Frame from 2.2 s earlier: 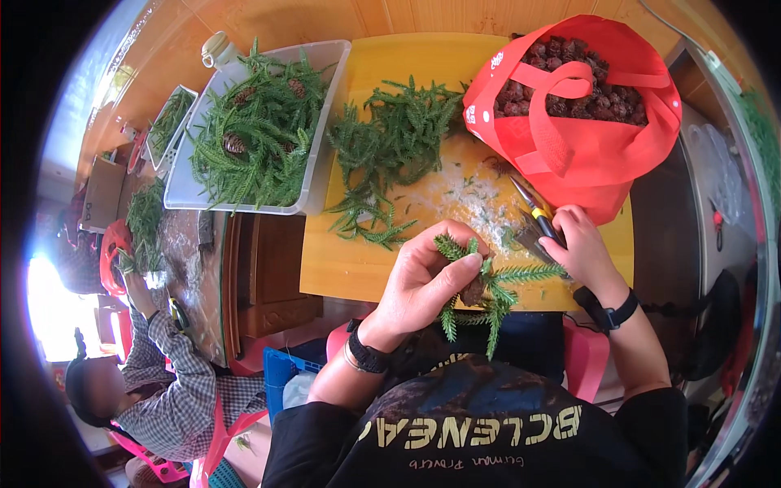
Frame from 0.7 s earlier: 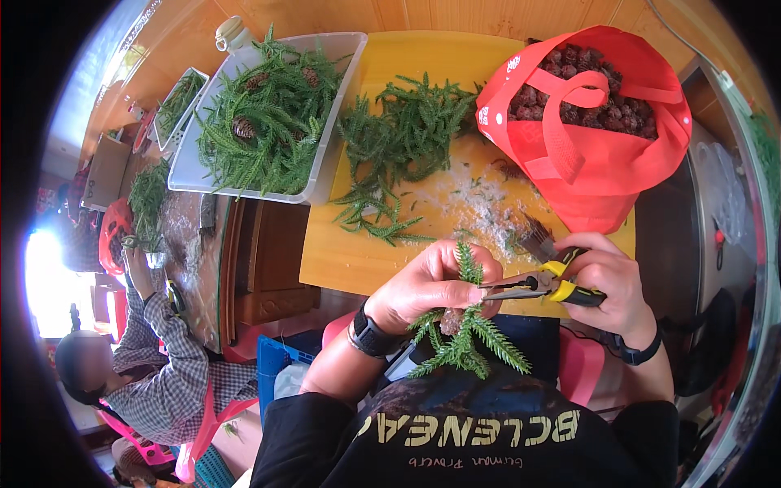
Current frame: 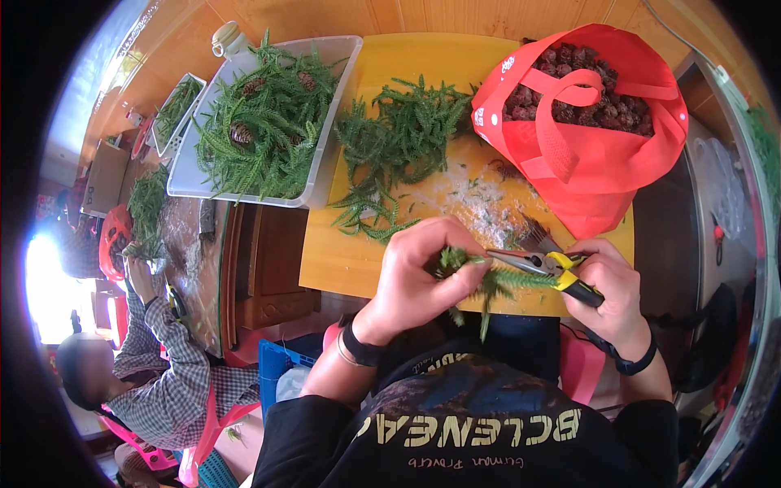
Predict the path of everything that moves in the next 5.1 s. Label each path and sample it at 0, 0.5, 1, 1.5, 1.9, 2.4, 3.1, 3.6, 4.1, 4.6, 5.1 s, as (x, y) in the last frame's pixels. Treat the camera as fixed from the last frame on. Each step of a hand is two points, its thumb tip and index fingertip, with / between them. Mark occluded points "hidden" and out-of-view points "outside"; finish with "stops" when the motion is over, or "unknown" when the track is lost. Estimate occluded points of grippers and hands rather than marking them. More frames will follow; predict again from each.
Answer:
yellow and black needle-nose pliers: (559, 271) (555, 276) (554, 284) (557, 287) (561, 289) (562, 282) (556, 279) (554, 277) (560, 268) stops
green fir sprig bunch with pine cone: (480, 277) (467, 304) (459, 317) (460, 320) (462, 317) (479, 292) (471, 274) (469, 270) (477, 270) stops
left hand: (480, 265)/(473, 259) (483, 283)/(471, 281) (485, 297)/(473, 298) (489, 303)/(474, 304) (485, 302)/(471, 304) (482, 278)/(477, 273) (469, 264)/(477, 253) (477, 269)/(479, 254) (480, 274)/(472, 253) (476, 277)/(466, 252) (470, 288)/(458, 252)

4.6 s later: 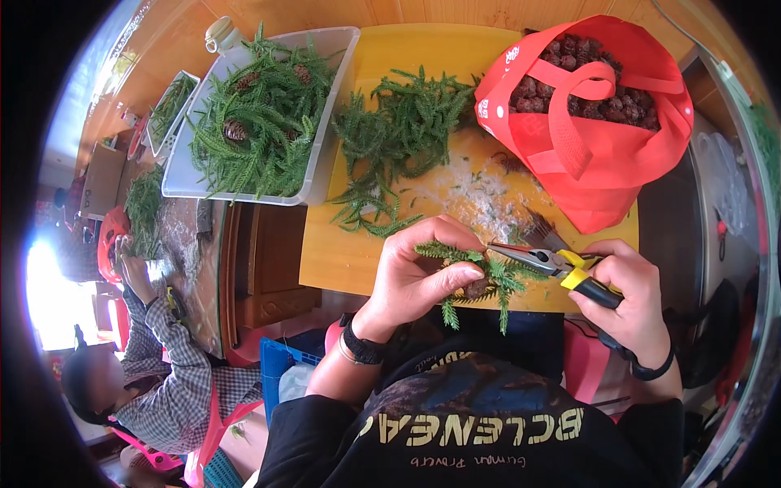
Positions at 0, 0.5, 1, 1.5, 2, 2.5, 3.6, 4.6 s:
yellow and black needle-nose pliers: (567, 267) (567, 267) (569, 270) (569, 264) (567, 264) (570, 270) (567, 330) (574, 256)
green fir sprig bunch with pine cone: (484, 274) (483, 273) (479, 278) (480, 277) (478, 276) (474, 275) (458, 305) (464, 281)
left hand: (482, 279)/(471, 252) (476, 289)/(463, 252) (475, 293)/(459, 265) (479, 295)/(459, 261) (472, 285)/(464, 260) (474, 288)/(455, 260) (454, 303)/(454, 291) (476, 285)/(463, 267)
right hand: (575, 293)/(599, 288) (577, 290)/(603, 286) (579, 297)/(608, 291) (575, 285)/(603, 286) (574, 285)/(601, 284) (582, 294)/(610, 284) (603, 358)/(588, 379) (596, 284)/(610, 263)

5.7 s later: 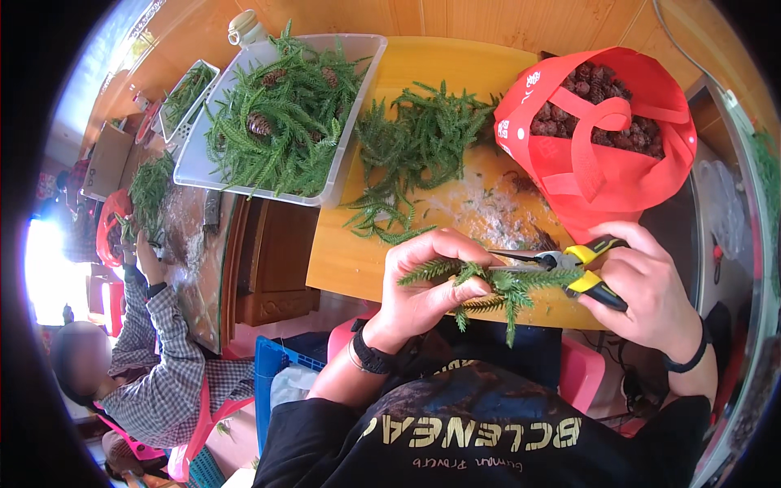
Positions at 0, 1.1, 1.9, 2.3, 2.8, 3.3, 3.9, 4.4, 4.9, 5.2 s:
yellow and black needle-nose pliers: (577, 266) (587, 261) (564, 280) (555, 287) (553, 294) (558, 296) (578, 277) (581, 273) (585, 267) (579, 263)
green fir sprig bunch with pine cone: (491, 283) (479, 272) (471, 329) (465, 335) (465, 332) (481, 323) (485, 292) (493, 284) (497, 281) (496, 289)
left hand: (490, 290)/(476, 261) (485, 292)/(454, 252) (448, 315)/(466, 285) (445, 307)/(468, 292) (440, 311)/(462, 286) (456, 324)/(458, 287) (484, 302)/(478, 270) (493, 294)/(478, 267) (491, 287)/(476, 260) (486, 290)/(479, 260)
right hand: (588, 298)/(607, 283) (598, 290)/(617, 273) (579, 294)/(596, 282) (579, 302)/(598, 285) (574, 322)/(592, 295) (574, 315)/(598, 298) (585, 300)/(607, 285) (595, 298)/(613, 286) (604, 291)/(622, 278) (589, 289)/(608, 274)

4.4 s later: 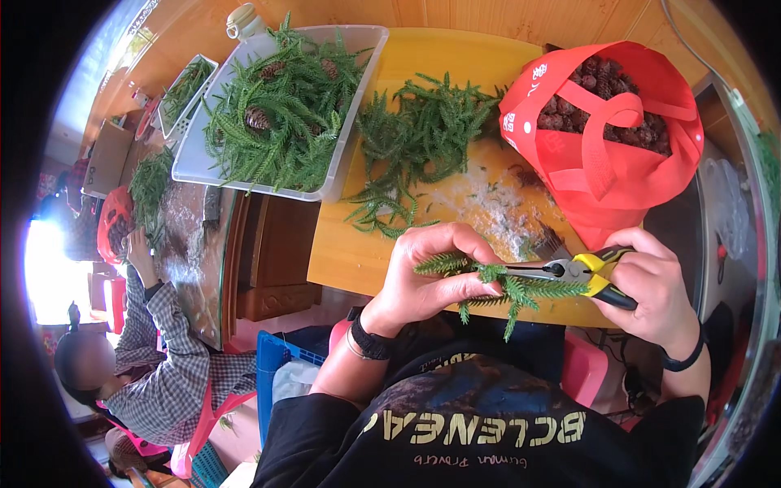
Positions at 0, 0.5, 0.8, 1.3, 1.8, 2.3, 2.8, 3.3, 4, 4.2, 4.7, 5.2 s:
yellow and black needle-nose pliers: (587, 272) (591, 266) (586, 261) (573, 269) (572, 270) (591, 235) (576, 238) (579, 245) stops
green fir sprig bunch with pine cone: (498, 283) (502, 281) (501, 289) (493, 309) (493, 300) (502, 255) (503, 282) (519, 287) (510, 259) (507, 267) (504, 276) (503, 278)
left hand: (498, 294)/(483, 266) (496, 287)/(481, 258) (491, 290)/(484, 258) (481, 288)/(487, 270) (479, 281)/(494, 262) (489, 278)/(490, 238) (497, 299)/(496, 263) (509, 292)/(499, 260) (493, 242)/(504, 242) (490, 256)/(501, 254) (488, 280)/(496, 260) (487, 276)/(488, 263)
right hand: (600, 298)/(619, 286) (609, 291)/(629, 279) (594, 288)/(614, 274) (580, 288)/(593, 272) (583, 295)/(597, 276) (596, 262)/(607, 255) (581, 274)/(594, 265) (566, 303)/(579, 256) (525, 264)/(526, 240) (521, 269)/(520, 246) (514, 277)/(514, 258) (512, 281)/(512, 262)

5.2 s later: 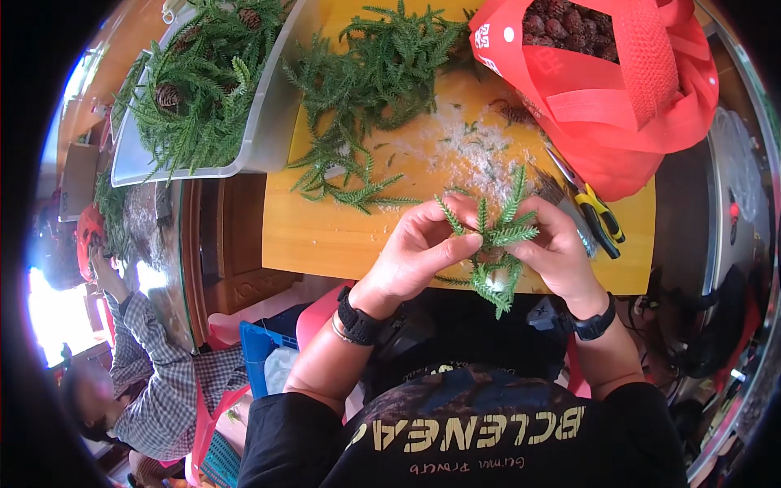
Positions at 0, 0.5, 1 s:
left hand: (471, 244)/(471, 226) (482, 254)/(486, 208) (488, 267)/(479, 185)
right hand: (505, 247)/(504, 222) (508, 243)/(492, 219) (515, 229)/(498, 212)

